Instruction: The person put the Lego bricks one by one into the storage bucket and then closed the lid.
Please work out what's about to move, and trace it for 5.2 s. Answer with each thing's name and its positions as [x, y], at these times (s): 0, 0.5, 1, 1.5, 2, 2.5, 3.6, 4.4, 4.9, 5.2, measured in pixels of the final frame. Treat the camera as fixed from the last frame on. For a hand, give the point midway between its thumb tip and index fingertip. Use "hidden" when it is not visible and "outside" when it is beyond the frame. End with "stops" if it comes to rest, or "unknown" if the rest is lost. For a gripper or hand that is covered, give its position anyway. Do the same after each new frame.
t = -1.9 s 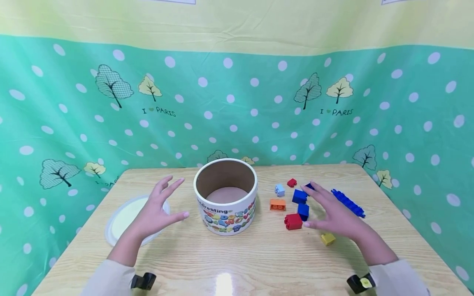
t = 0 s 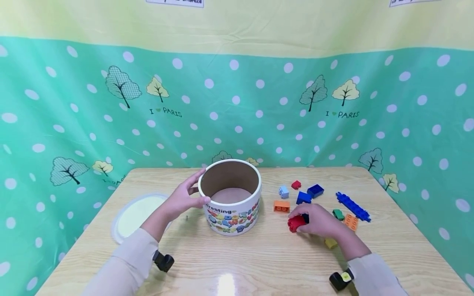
large red brick: [296, 223] [290, 217] [286, 201] [282, 185] [267, 169] [252, 159] [231, 156] hidden hidden hidden
right hand: [291, 227] [285, 219] [283, 202] [278, 185] [262, 168] [247, 156] [229, 151] [238, 153] [250, 159] [253, 160]

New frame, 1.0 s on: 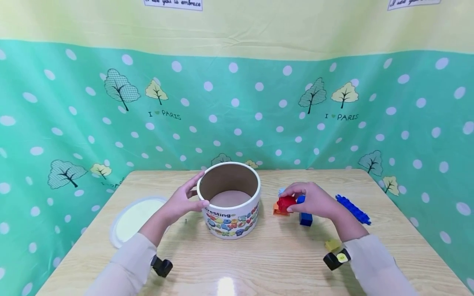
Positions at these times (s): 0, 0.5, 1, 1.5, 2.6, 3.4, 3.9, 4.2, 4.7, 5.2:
large red brick: [286, 204] [281, 187] [266, 172] [251, 162] [230, 158] hidden hidden hidden hidden hidden
right hand: [282, 205] [277, 187] [261, 171] [246, 158] [228, 154] [237, 156] [249, 162] [252, 163] [263, 166] [272, 173]

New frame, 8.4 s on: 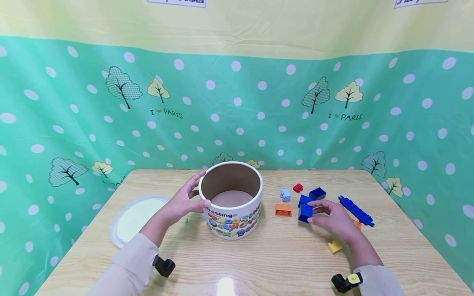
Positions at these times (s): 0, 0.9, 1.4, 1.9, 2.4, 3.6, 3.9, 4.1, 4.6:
dark blue square brick: [305, 213] [294, 190] [286, 180] [274, 168] [263, 161] [238, 156] [235, 159] [233, 160] [230, 160]
right hand: [306, 213] [297, 190] [288, 180] [276, 167] [263, 159] [238, 153] [234, 156] [232, 157] [229, 157]

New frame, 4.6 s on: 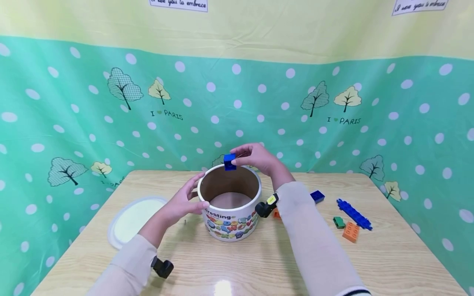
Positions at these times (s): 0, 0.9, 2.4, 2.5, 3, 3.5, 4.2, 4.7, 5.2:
dark blue square brick: [230, 162] [237, 206] stops
right hand: [228, 159] [238, 165] [267, 186] [269, 187] [283, 196] [300, 202] [317, 216] [324, 228] [330, 239]

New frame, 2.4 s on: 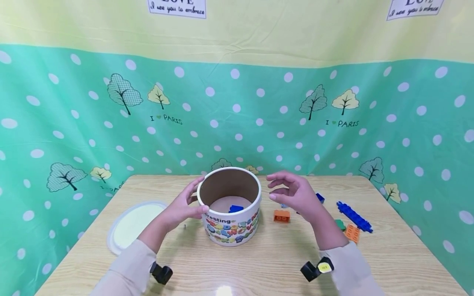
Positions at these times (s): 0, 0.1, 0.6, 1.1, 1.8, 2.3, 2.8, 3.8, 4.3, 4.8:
yellow brick: hidden hidden [334, 253] [334, 253] [334, 253] [334, 253] [334, 253] [330, 253] [318, 233] [308, 217]
right hand: [267, 189] [268, 190] [282, 199] [300, 205] [317, 218] [324, 231] [331, 242] [329, 254] [318, 236] [308, 219]

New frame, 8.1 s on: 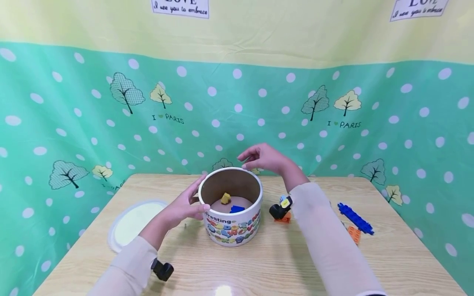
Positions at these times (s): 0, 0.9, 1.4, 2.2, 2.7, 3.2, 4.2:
orange rectangular brick: [284, 219] [284, 219] [284, 219] [284, 219] [284, 219] [283, 216] [276, 211]
right hand: [238, 164] [259, 172] [274, 186] [287, 209] [288, 213] [284, 216] [278, 212]

